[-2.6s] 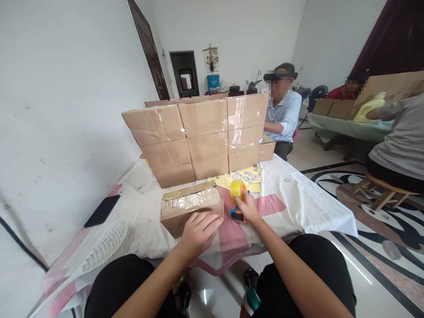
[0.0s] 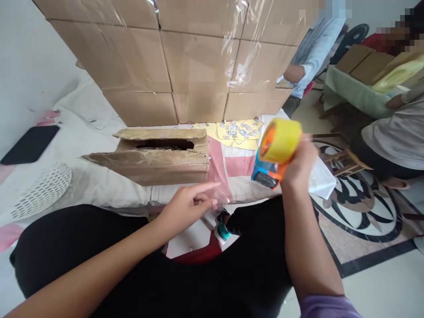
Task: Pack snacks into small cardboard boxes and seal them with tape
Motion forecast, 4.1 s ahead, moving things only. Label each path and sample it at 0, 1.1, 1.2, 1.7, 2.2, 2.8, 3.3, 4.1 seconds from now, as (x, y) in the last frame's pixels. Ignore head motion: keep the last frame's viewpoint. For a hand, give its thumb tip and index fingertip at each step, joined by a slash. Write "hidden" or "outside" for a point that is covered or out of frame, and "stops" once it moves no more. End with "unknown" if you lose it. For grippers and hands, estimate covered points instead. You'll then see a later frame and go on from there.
tape dispenser with yellow roll: (276, 152) (242, 158) stops
small worn cardboard box: (156, 157) (156, 157) (156, 157) (156, 157) (163, 156) (166, 156) (165, 153) (261, 65)
left hand: (216, 199)/(220, 185) (194, 194)/(191, 167) (197, 198)/(193, 167) (145, 154)/(153, 154) (173, 167)/(168, 153) (174, 169)/(179, 154) (167, 165)/(178, 163) (159, 160)/(161, 148)
right hand: (298, 134)/(278, 137) (203, 195)/(193, 198) (205, 199)/(195, 204) (216, 162)/(209, 172) (181, 137)/(183, 145) (181, 140)/(189, 145) (194, 154)/(196, 127) (277, 112)/(348, 65)

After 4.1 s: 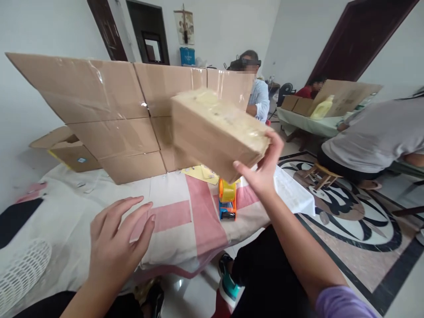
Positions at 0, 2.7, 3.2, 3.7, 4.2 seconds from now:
small worn cardboard box: (219, 134) (251, 147) stops
small cardboard box with notched flaps: (72, 150) hidden (153, 203) (153, 197) (153, 197)
right hand: (235, 163)/(265, 133) (231, 163)/(232, 168) (199, 205)/(191, 172) (185, 230)/(176, 219) (167, 252)/(168, 251)

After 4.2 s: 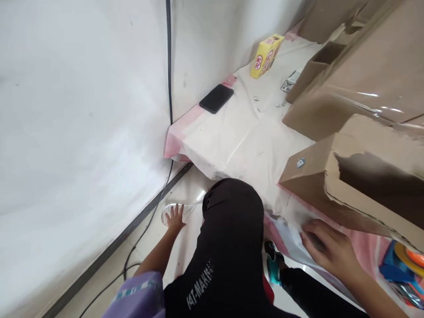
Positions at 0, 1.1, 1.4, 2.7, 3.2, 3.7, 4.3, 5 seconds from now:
small cardboard box with notched flaps: (361, 181) (361, 181) (361, 181) (361, 181) (361, 181) (361, 181) (363, 197) (351, 199)
white plastic slotted scoop: (178, 213) (250, 140) (294, 115) stops
yellow snack box: (266, 56) (266, 56) (266, 56) (271, 50) (423, 24) (409, 184) outside outside
left hand: (186, 219)/(183, 208) (232, 137)/(250, 137) (264, 133)/(248, 124) (273, 58)/(268, 61) unknown
right hand: (304, 235)/(306, 235) (295, 234)/(295, 241) (297, 232)/(294, 239) unknown

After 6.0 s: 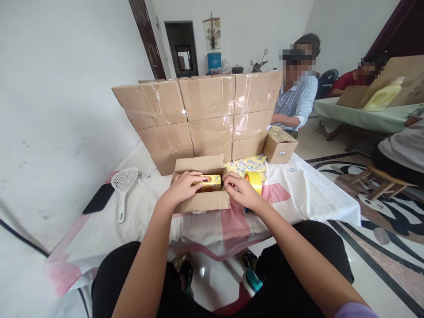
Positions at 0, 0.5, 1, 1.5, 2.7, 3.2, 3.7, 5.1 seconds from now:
tape dispenser with yellow roll: (254, 185) (254, 185) (254, 185) (254, 185) (253, 192) (253, 190) hidden (243, 200)
left hand: (202, 182)/(210, 180) (185, 172)/(182, 161) (172, 173)/(176, 177) (199, 193)/(199, 182) (200, 197)/(204, 187) (200, 195)/(202, 184) (230, 208)/(231, 209) (244, 220)/(245, 209)
right hand: (227, 186)/(227, 190) (231, 186)/(227, 168) (220, 197)/(225, 165) (220, 189)/(222, 167) (255, 174)/(257, 171) (257, 172)/(261, 168) unknown

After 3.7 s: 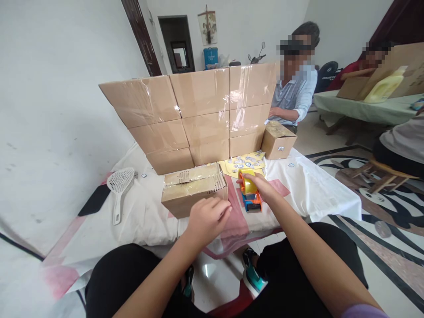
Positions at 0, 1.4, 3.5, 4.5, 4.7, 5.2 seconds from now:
tape dispenser with yellow roll: hidden (240, 198) hidden (255, 185) (252, 186) (249, 190)
left hand: (226, 206)/(227, 207) (240, 218)/(241, 207) (250, 225)/(251, 224) (255, 226)/(254, 234) (256, 227)/(257, 232) (262, 235)/(263, 234)

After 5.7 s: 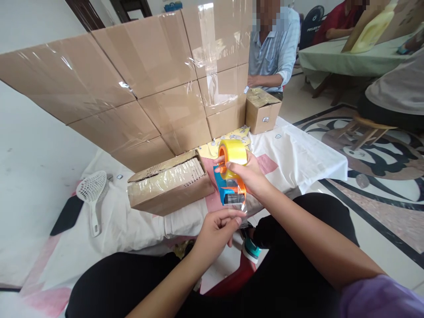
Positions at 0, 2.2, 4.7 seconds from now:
tape dispenser with yellow roll: (232, 170) (236, 170) (257, 148)
left hand: (243, 218)/(247, 218) (242, 212)/(236, 216) (226, 201)/(216, 183)
right hand: (221, 164)/(224, 152) (248, 144)/(232, 154) (263, 130)/(265, 135)

